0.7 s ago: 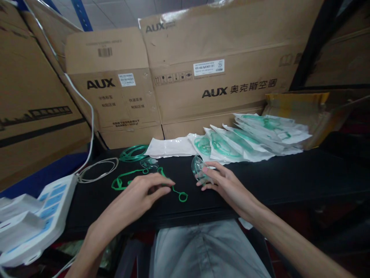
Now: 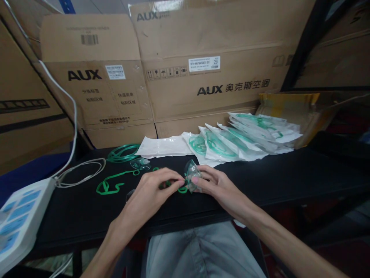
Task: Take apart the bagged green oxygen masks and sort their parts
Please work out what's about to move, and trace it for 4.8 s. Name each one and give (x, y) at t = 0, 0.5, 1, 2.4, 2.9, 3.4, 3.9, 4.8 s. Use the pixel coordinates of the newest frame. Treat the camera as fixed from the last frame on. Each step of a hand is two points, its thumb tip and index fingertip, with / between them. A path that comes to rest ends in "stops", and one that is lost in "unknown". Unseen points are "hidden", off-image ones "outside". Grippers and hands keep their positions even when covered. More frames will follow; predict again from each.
clear oxygen mask: (193, 175) (191, 177) (191, 180) (188, 183) (186, 178) (185, 177) (193, 187) (201, 180)
green elastic strap: (175, 186) (179, 191) (179, 189) (180, 186) (181, 190) (184, 183) (175, 186) (173, 189)
left hand: (183, 183)/(185, 186) (183, 187)/(187, 188) (183, 184)/(189, 179) (185, 190)/(188, 185) (184, 189)/(185, 186) (177, 189)/(179, 185) (171, 191)/(172, 168) (156, 188)/(161, 188)
right hand: (192, 179)/(189, 174) (189, 184)/(189, 174) (188, 187)/(185, 180) (196, 181)/(196, 187) (193, 185)/(192, 190) (216, 172)/(217, 175) (185, 185)/(183, 171) (194, 173)/(192, 166)

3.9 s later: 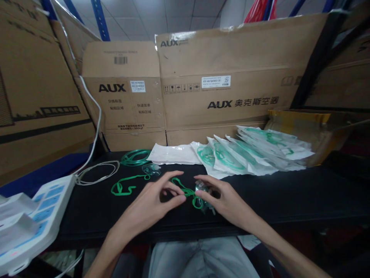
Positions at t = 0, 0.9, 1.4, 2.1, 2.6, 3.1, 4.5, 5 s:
clear oxygen mask: (203, 195) (211, 188) (214, 181) (207, 183) (201, 187) (200, 188) (197, 194) (199, 202)
left hand: (183, 196)/(184, 175) (168, 192)/(172, 193) (171, 200)/(165, 190) (178, 187)/(177, 187) (186, 187)/(185, 182) (190, 190)/(189, 193) (191, 183)/(194, 183) (196, 188)/(199, 189)
right hand: (196, 192)/(194, 178) (205, 181)/(202, 174) (210, 176)/(208, 169) (205, 178)/(202, 168) (201, 188)/(195, 178) (200, 189)/(196, 178) (201, 187)/(194, 188) (198, 189)/(198, 195)

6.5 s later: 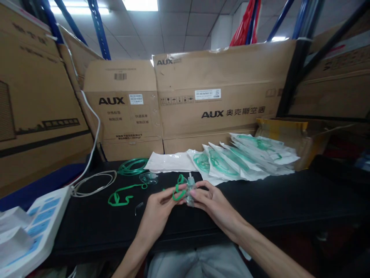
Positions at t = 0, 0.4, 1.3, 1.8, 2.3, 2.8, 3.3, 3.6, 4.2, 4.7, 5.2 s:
clear oxygen mask: (191, 192) (194, 191) (209, 186) (206, 191) (211, 190) (215, 191) (239, 210) (264, 182) (254, 179) (232, 185) (214, 210)
green elastic strap: (180, 189) (181, 183) (195, 197) (191, 202) (194, 200) (196, 202) (220, 224) (251, 212) (249, 213) (229, 203) (223, 207)
coiled green tubing: (134, 167) (134, 167) (134, 167) (138, 163) (151, 150) (180, 122) (186, 197) (187, 198) (182, 201) (189, 201) (189, 202)
left hand: (184, 193)/(187, 187) (176, 185)/(176, 185) (142, 175)/(142, 180) (140, 170)/(140, 169) unknown
right hand: (192, 192)/(193, 189) (193, 190)/(192, 184) (202, 184)/(203, 179) (196, 197)/(200, 191) (202, 189)/(205, 187) (206, 188)/(207, 184) (222, 212)/(219, 205) (253, 187)/(246, 182) (242, 178)/(242, 172) (225, 186)/(221, 174) (206, 225)/(201, 205)

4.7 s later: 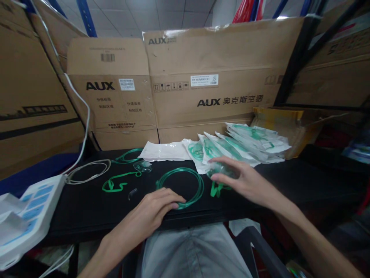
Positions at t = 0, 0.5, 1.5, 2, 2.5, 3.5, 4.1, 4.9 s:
clear oxygen mask: (221, 172) (203, 195) (196, 192) (195, 190) (193, 191) (193, 172) (205, 161) (205, 166)
green elastic strap: (217, 188) (212, 192) (206, 205) (208, 220) (195, 232) (187, 176) (217, 184) (218, 186)
coiled green tubing: (180, 188) (179, 188) (176, 188) (178, 188) (176, 190) (182, 192) (196, 185) (198, 189)
left hand: (177, 205)/(186, 204) (181, 196)/(186, 195) (181, 190)/(185, 189) (177, 184)/(180, 194) (177, 184)/(183, 185) (176, 169)/(177, 169) (188, 162)/(186, 167) (181, 169)/(183, 167)
right hand: (214, 173)/(211, 162) (195, 208)/(191, 191) (185, 185)/(190, 196) (188, 192)/(185, 192) (182, 181)/(184, 192) (191, 177)/(190, 168) (202, 159)/(202, 156) (200, 163)/(199, 164)

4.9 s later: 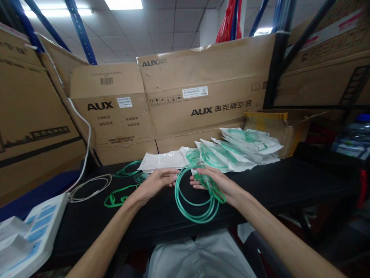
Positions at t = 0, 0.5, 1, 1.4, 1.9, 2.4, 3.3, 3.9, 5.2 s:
clear oxygen mask: (202, 173) (198, 168) (202, 171) (204, 172) (209, 169) (221, 161) (221, 183) (197, 194) (197, 186)
green elastic strap: (215, 192) (214, 191) (215, 185) (213, 186) (219, 184) (234, 177) (246, 208) (214, 224) (206, 211)
coiled green tubing: (197, 196) (198, 193) (199, 186) (199, 188) (205, 190) (220, 182) (234, 226) (205, 237) (199, 216)
white packaging pouch: (162, 161) (162, 161) (162, 161) (162, 161) (161, 161) (157, 150) (176, 175) (178, 173) (174, 174)
left hand: (179, 179)/(181, 176) (189, 174)/(192, 174) (195, 163)/(194, 171) (201, 169)/(204, 165) (184, 166)/(183, 161) (161, 151)/(163, 149) (182, 197)/(185, 201) (181, 182)/(186, 176) (198, 190)/(205, 183)
right hand: (196, 171)/(196, 171) (200, 161)/(192, 168) (204, 162)/(197, 165) (205, 161)/(202, 163) (207, 160)/(207, 161) (222, 150)/(219, 155) (220, 175)/(213, 181) (189, 189)/(186, 194) (189, 192)/(190, 185)

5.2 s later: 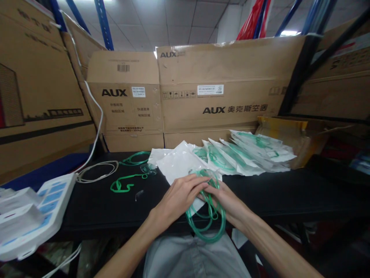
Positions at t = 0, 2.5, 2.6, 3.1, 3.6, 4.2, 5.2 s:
white packaging pouch: (184, 168) (262, 142) (261, 141) (250, 140) stops
clear oxygen mask: (148, 169) (148, 169) (148, 169) (148, 169) (148, 169) hidden (183, 194)
small metal nose clip: (139, 195) (139, 195) (139, 195) (139, 195) (139, 195) (139, 195) (172, 191)
left hand: (206, 186)/(214, 181) (224, 205)/(225, 216) (222, 204)/(223, 216) (222, 220)/(228, 218) (212, 209)/(217, 208) (127, 196)/(141, 192) (175, 196)/(176, 188)
right hand: (198, 187)/(198, 181) (282, 141)/(283, 145) (288, 121)/(283, 128) (246, 140)/(247, 135) (238, 131)/(240, 129) (142, 174)/(140, 170) (180, 196)/(175, 190)

